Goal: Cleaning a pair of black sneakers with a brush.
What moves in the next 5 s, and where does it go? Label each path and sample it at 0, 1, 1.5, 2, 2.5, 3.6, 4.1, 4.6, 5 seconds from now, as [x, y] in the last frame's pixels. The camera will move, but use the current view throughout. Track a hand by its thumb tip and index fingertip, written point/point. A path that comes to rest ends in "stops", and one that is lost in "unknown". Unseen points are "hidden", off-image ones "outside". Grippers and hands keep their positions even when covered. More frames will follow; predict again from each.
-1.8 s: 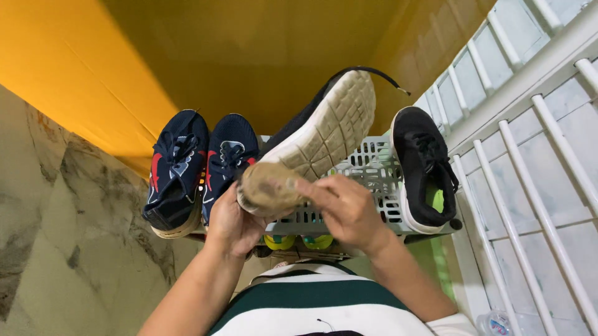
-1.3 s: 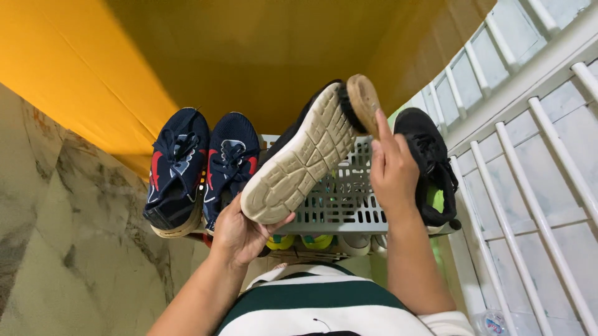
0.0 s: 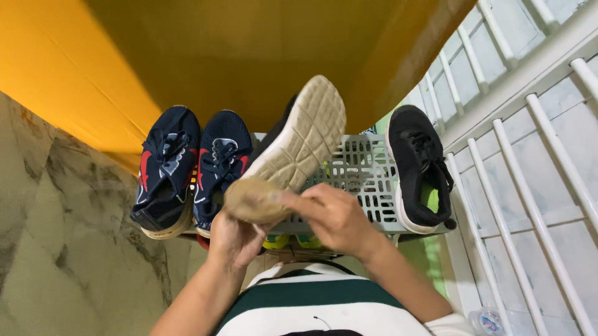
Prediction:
wooden shoe brush: [266, 202] [343, 122] [293, 178] [352, 125] [308, 155] [336, 125] [301, 150] [325, 133] [292, 152]
black sneaker with white sole: [294, 147] [286, 180] [279, 176] [269, 183] [279, 180] [267, 186] [257, 181] [258, 177] [269, 183]
left hand: [240, 194]/[260, 184] [235, 201]/[245, 195] [231, 201]/[238, 192] [219, 217]/[220, 200] [239, 201]/[239, 187] [222, 226]/[222, 215] [204, 209]/[203, 194] [215, 208]/[214, 192] [226, 210]/[227, 194]
right hand: [304, 212]/[280, 195] [360, 154]/[362, 123] [333, 197]/[316, 174] [365, 158]/[365, 128] [335, 184]/[323, 159] [355, 157]/[351, 126] [328, 182]/[318, 152] [347, 171]/[343, 142] [323, 182]/[313, 151]

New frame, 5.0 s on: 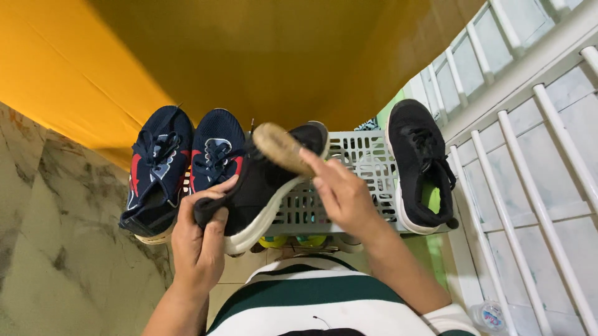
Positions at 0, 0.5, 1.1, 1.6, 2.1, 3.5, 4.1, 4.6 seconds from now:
wooden shoe brush: [284, 151] [320, 130] [316, 137] [284, 170] [335, 130] [321, 111] [276, 131] [338, 113]
black sneaker with white sole: [262, 184] [269, 184] [255, 186] [263, 186] [282, 167] [294, 171] stops
left hand: [219, 212]/[219, 196] [226, 216]/[226, 199] [211, 214]/[210, 200] [224, 209]/[223, 194] [262, 217]/[265, 202] [270, 248]/[283, 212] [268, 228]/[285, 211] [275, 242]/[282, 210]
right hand: [317, 180]/[305, 150] [343, 163]/[335, 132] [339, 165]/[331, 138] [319, 195]/[305, 167] [353, 163]/[355, 132] [340, 141]/[334, 113] [304, 159]/[290, 130] [352, 141]/[351, 114]

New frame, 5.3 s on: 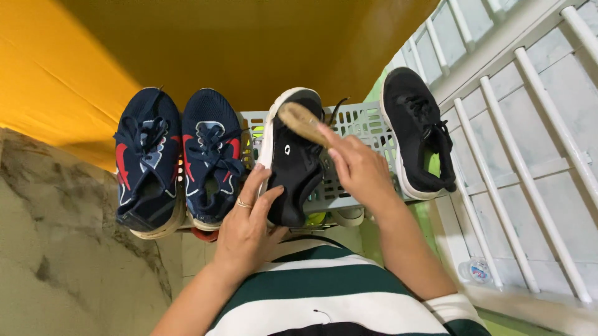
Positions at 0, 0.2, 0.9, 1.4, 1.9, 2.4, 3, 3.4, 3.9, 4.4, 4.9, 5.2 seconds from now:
wooden shoe brush: [306, 125] [320, 113] [300, 147] [304, 165] [305, 150] [327, 137] [336, 118] [298, 158] [328, 119] [285, 155] [311, 101] [310, 99]
black sneaker with white sole: [292, 157] [292, 154] [285, 155] [282, 139] [280, 139] [288, 148] [292, 144] [292, 142] [288, 156] [287, 146] [295, 158] [296, 159]
left hand: [283, 230]/[280, 190] [284, 220]/[275, 177] [283, 210]/[252, 160] [282, 196]/[263, 152] [271, 178]/[255, 146] [267, 177]/[259, 148] [249, 176]/[251, 159] [256, 181]/[251, 161] [254, 186]/[252, 168] [275, 212]/[290, 195] [282, 221]/[298, 203] [283, 225]/[298, 207]
right hand: [332, 152]/[320, 124] [344, 141]/[334, 113] [332, 173]/[318, 145] [343, 190]/[328, 166] [330, 176]/[322, 146] [350, 172]/[347, 139] [355, 150]/[354, 120] [336, 187]/[323, 158] [351, 151]/[348, 121] [319, 180]/[305, 148] [333, 126]/[324, 98] [334, 130]/[328, 100]

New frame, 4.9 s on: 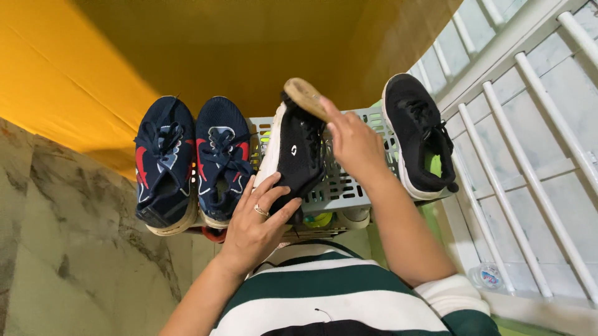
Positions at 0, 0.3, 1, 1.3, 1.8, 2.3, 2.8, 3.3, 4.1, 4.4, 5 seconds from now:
wooden shoe brush: [309, 102] [308, 100] [311, 92] [329, 109] [404, 157] [405, 173] [398, 190] [431, 174] [509, 178] [516, 184] [439, 175]
black sneaker with white sole: [294, 157] [295, 158] [295, 156] [296, 151] [339, 143] [348, 138] [349, 143] [350, 141] [412, 138] [413, 143] [421, 137]
black sneaker with white sole: [419, 135] [419, 135] [419, 135] [419, 135] [419, 135] [419, 135] [418, 133] [420, 131] [479, 117] [489, 110] [419, 57]
left hand: [282, 218]/[297, 200] [283, 222]/[297, 204] [283, 220]/[293, 203] [279, 210]/[285, 191] [320, 188]/[316, 171] [336, 187]/[331, 170] [339, 209]/[340, 175] [348, 207]/[343, 189] [422, 203]/[421, 188] [428, 210]/[429, 170] [355, 203]/[351, 158]
right hand: [331, 126]/[322, 99] [332, 130]/[326, 100] [332, 120]/[327, 90] [346, 139]/[352, 103] [428, 188]/[430, 165] [434, 200]/[434, 172] [443, 219]/[436, 188] [459, 207]/[459, 180] [526, 206]/[539, 178] [532, 206]/[545, 180] [442, 134]/[478, 127]

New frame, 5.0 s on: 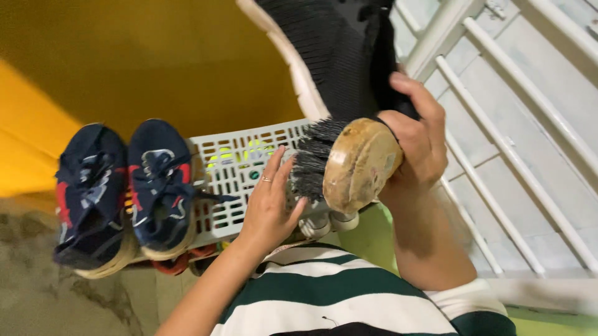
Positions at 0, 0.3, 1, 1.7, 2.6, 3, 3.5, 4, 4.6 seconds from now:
wooden shoe brush: [355, 164] [285, 151] [228, 192] [311, 152] [292, 127] [259, 104] [214, 70] [278, 122] [248, 144]
black sneaker with white sole: [347, 130] [332, 130] stops
black sneaker with white sole: [332, 51] [237, 84] [261, 135] [258, 139] [260, 139] [254, 145] [254, 144] [243, 143] [239, 147]
left hand: [305, 200]/[291, 157] [273, 199]/[241, 160] [266, 204]/[252, 174] [269, 204]/[251, 164] [270, 199]/[252, 179] [259, 196]/[240, 195] [254, 189]/[235, 187] [241, 191]/[221, 177] [233, 193]/[210, 176]
right hand: [353, 124]/[380, 113] [311, 155]/[304, 136] [274, 198]/[259, 174] [295, 170]/[292, 155] [300, 149]/[300, 136] [286, 125]/[274, 103] [258, 87]/[232, 62] [284, 152]/[283, 133] [270, 165]/[260, 138]

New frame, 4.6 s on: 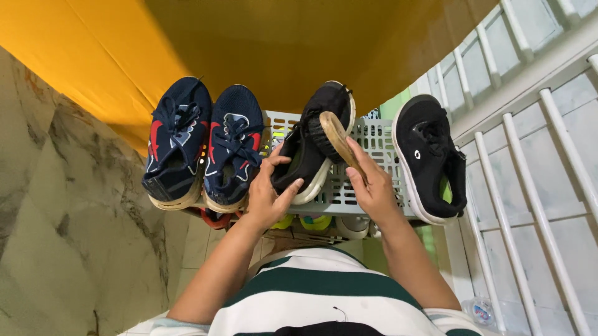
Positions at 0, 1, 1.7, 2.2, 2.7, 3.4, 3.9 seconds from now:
wooden shoe brush: [336, 142] [355, 113] [330, 129] [358, 106] [314, 166] [352, 115] [311, 173]
right hand: [349, 168]/[351, 140] [367, 144]/[366, 114] [350, 156]/[342, 127] [368, 133]/[364, 104] [341, 187]/[327, 162] [366, 141]/[360, 115] [342, 195]/[323, 169]

